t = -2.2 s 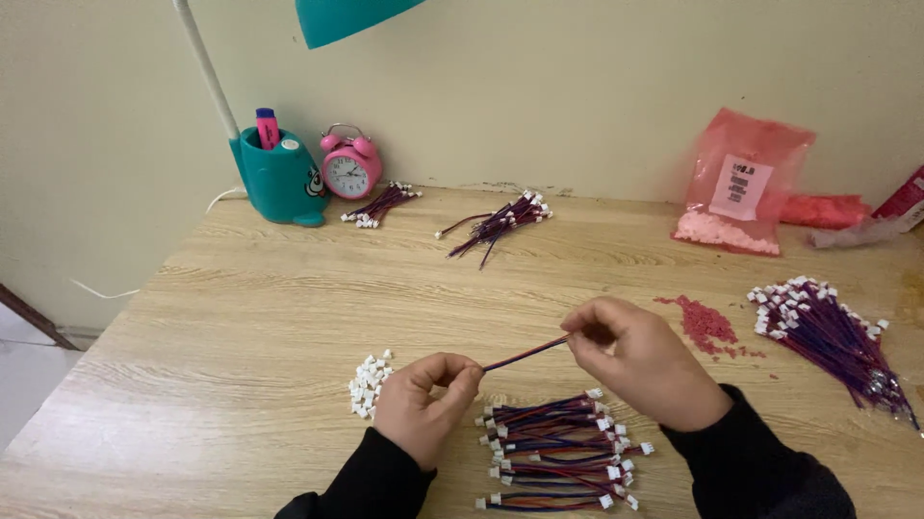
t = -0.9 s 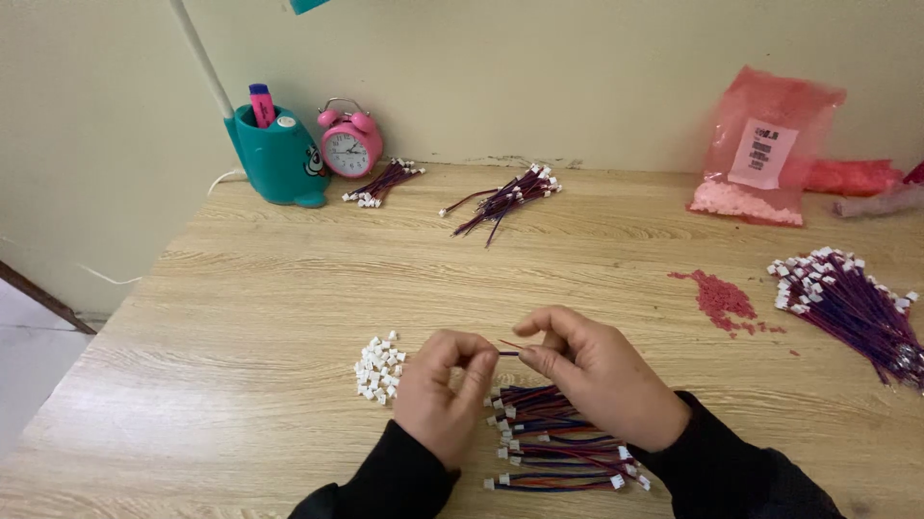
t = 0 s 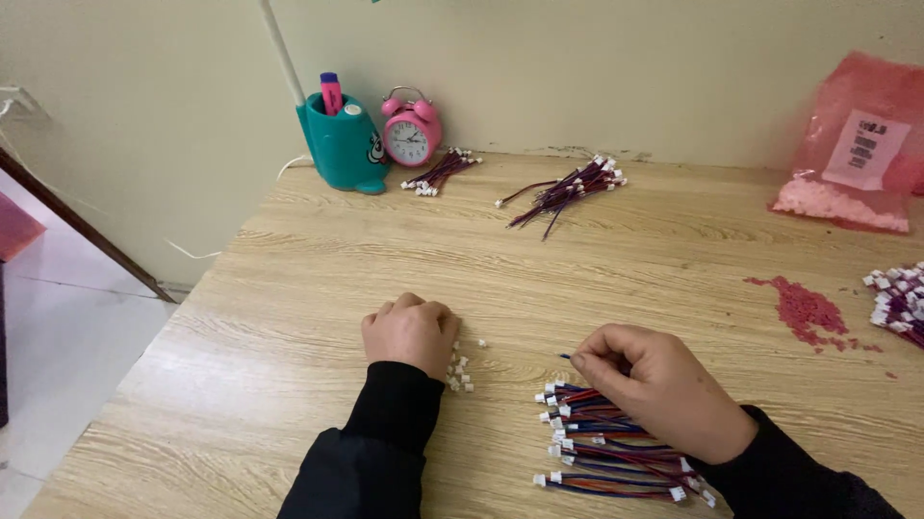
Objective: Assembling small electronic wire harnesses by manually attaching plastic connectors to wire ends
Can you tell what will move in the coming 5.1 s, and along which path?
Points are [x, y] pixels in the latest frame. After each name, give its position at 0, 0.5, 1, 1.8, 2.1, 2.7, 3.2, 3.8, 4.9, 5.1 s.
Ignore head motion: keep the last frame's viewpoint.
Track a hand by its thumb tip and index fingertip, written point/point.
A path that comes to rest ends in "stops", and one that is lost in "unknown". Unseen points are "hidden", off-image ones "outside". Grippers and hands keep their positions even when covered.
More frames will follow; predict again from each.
left hand: [449, 316]/[446, 321] [513, 326]/[518, 320] [535, 342]/[540, 342] [545, 351]/[554, 341] [543, 348]/[549, 343] [544, 352]/[552, 347] [548, 357]/[550, 353] [533, 344]/[537, 338] [541, 354]/[540, 337] [540, 354]/[538, 337]
right hand: [577, 359]/[584, 378] [579, 359]/[587, 378] [580, 361]/[590, 377] [583, 359]/[592, 375] [586, 357]/[595, 374] [585, 362]/[594, 374] [582, 366]/[592, 376] [572, 369]/[567, 366] [590, 369]/[597, 371] [591, 369]/[597, 373]

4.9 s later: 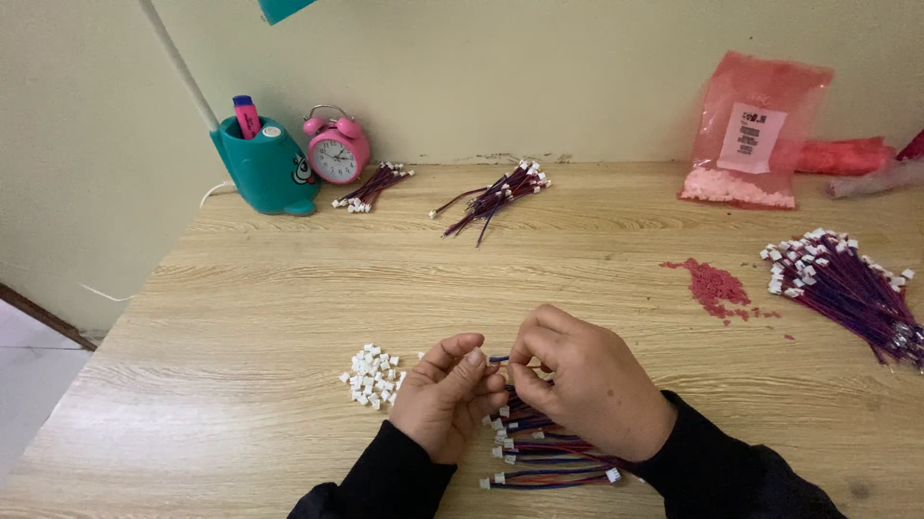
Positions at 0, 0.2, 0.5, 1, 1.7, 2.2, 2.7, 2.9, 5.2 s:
red and blue wire harness: [508, 360] [508, 361] [506, 360] [506, 360] [503, 365] [520, 360] [502, 368] [499, 364] [548, 369]
small white plastic connector: [484, 359] [484, 359] [483, 359] [484, 360] [484, 362] [485, 359] hidden hidden [503, 367]
left hand: [479, 359]/[477, 343] [478, 359]/[476, 343] [477, 358]/[475, 342] [480, 358]/[477, 342] [482, 361]/[478, 344] [481, 361]/[477, 339] [480, 371]/[476, 341] [485, 367]/[487, 347] [342, 328]/[378, 395]
right hand: [519, 369]/[524, 371] [520, 369]/[525, 372] [519, 370]/[524, 372] [520, 357]/[527, 366] [512, 361]/[524, 370] [500, 376]/[506, 348] [508, 367]/[517, 378] [507, 367]/[509, 375] [576, 359]/[572, 348]

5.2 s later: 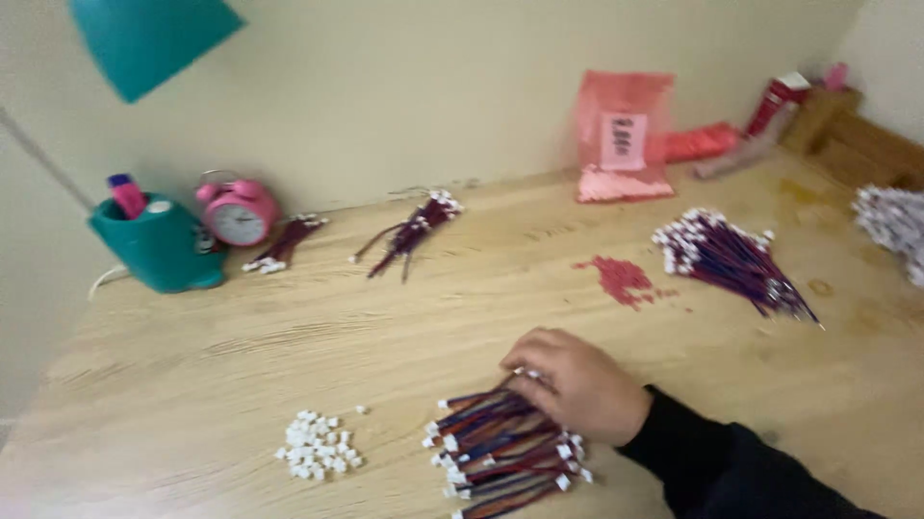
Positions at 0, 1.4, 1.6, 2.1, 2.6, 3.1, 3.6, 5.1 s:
bunch of red and blue wires with white plugs: [416, 231] [435, 251] [445, 288] [455, 297] stops
red and blue wire harness: hidden hidden hidden hidden [481, 371] [445, 383] [425, 387] [430, 390]
right hand: [510, 379]/[505, 369] [442, 253]/[432, 246] [448, 279]/[454, 276] [457, 329]/[457, 313] [485, 382]/[469, 340] [455, 367]/[447, 353] [436, 380]/[435, 392] [435, 390]/[445, 400]

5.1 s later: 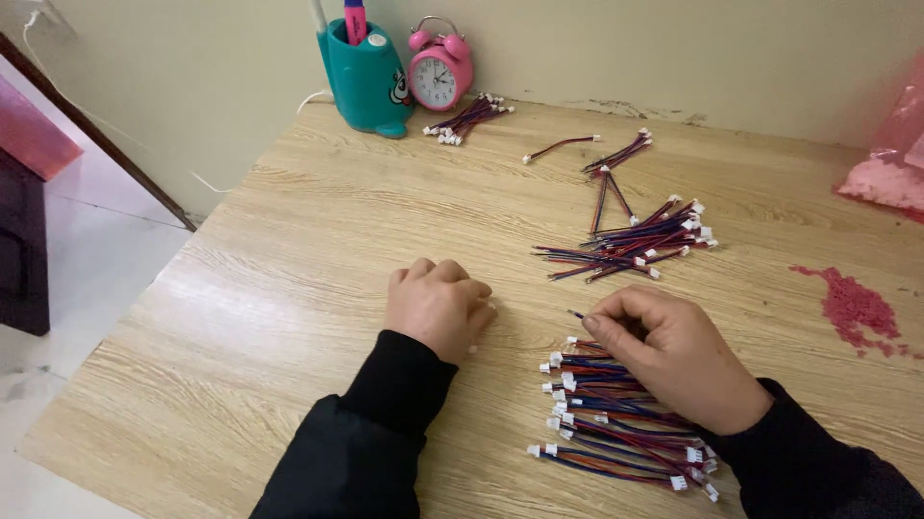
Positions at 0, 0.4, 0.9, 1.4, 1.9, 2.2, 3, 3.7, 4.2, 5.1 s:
left hand: [493, 304]/[482, 300] [533, 295]/[531, 295] [553, 311]/[564, 309] [554, 313]/[564, 312] [562, 325]/[567, 320] [559, 326]/[564, 321] [555, 324]/[565, 319] [566, 331]/[564, 332] [565, 327]/[566, 326] [545, 317]/[555, 315]
right hand: [591, 321]/[596, 336] [595, 322]/[597, 337] [598, 326]/[604, 340] [590, 331]/[602, 348] [595, 332]/[610, 351] [593, 335]/[606, 355] [591, 333]/[601, 347] [592, 329]/[595, 345] [589, 325]/[595, 342] [588, 334]/[599, 349]

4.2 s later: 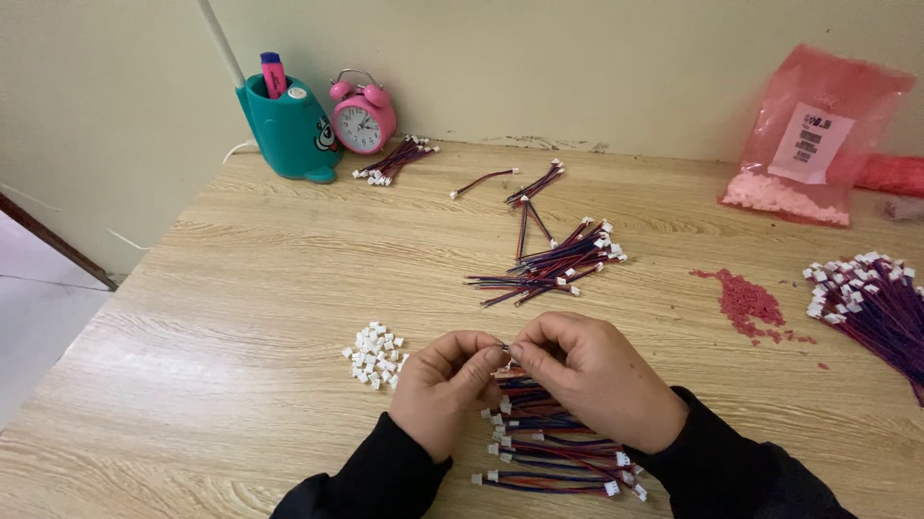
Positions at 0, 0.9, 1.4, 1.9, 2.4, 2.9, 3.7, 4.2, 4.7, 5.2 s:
small white plastic connector: [502, 347] [494, 350] [494, 351] [493, 350] [494, 348] [498, 353] [479, 338] [484, 344] stops
left hand: [497, 352]/[498, 351] [479, 344]/[489, 341] [483, 345]/[491, 341] [482, 344]/[490, 340] [480, 344]/[489, 340] [488, 350]/[494, 345] [473, 331]/[479, 334] [476, 337]/[474, 322] stops
right hand: [514, 348]/[522, 363] [514, 357]/[526, 370] [516, 357]/[529, 372] [521, 360]/[527, 371] [522, 361]/[526, 372] [518, 359]/[528, 373] [495, 361]/[490, 356] [512, 351]/[515, 357] stops

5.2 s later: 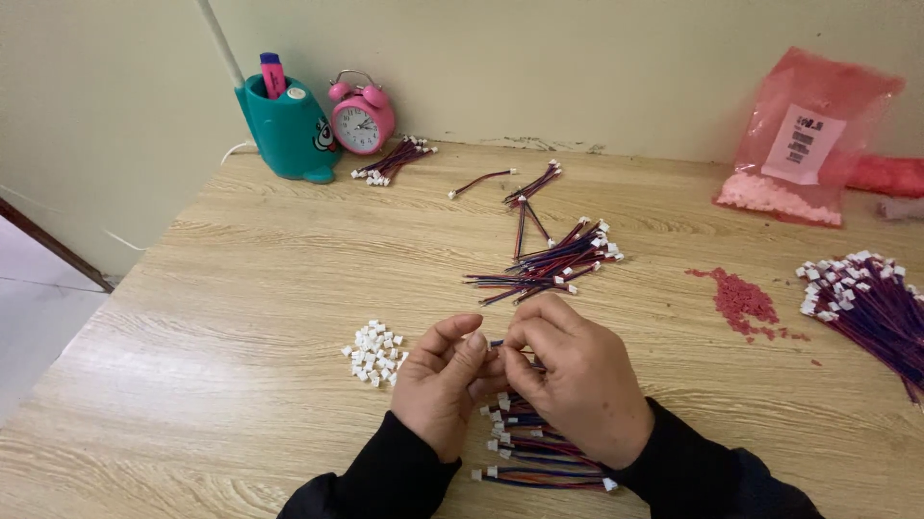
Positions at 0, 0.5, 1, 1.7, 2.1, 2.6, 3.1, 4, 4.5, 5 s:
red and blue wire harness: [501, 345] [510, 354] [551, 369] [551, 369] [551, 369] [551, 369] hidden hidden hidden hidden
small white plastic connector: [485, 345] [501, 353] hidden hidden hidden [501, 365] stops
red and blue wire harness: [520, 231] [520, 231] [520, 230] [457, 304] [497, 345] [531, 314] [499, 360] [496, 338] stops
left hand: [479, 342]/[473, 325] [495, 352]/[494, 339] [520, 367]/[522, 361] [475, 325]/[468, 299] [500, 346]/[517, 350] [478, 337]/[485, 345] [498, 358]/[501, 369] [485, 338]/[490, 337] [493, 345]/[491, 344] [481, 334]/[487, 338]
right hand: [509, 345]/[515, 354] [513, 362]/[525, 363] [521, 222]/[550, 235] [479, 320]/[506, 336] [514, 336]/[504, 312] [583, 276]/[588, 300] [506, 358]/[517, 361] [510, 336]/[520, 358] [502, 341]/[510, 361] [506, 338]/[514, 354]

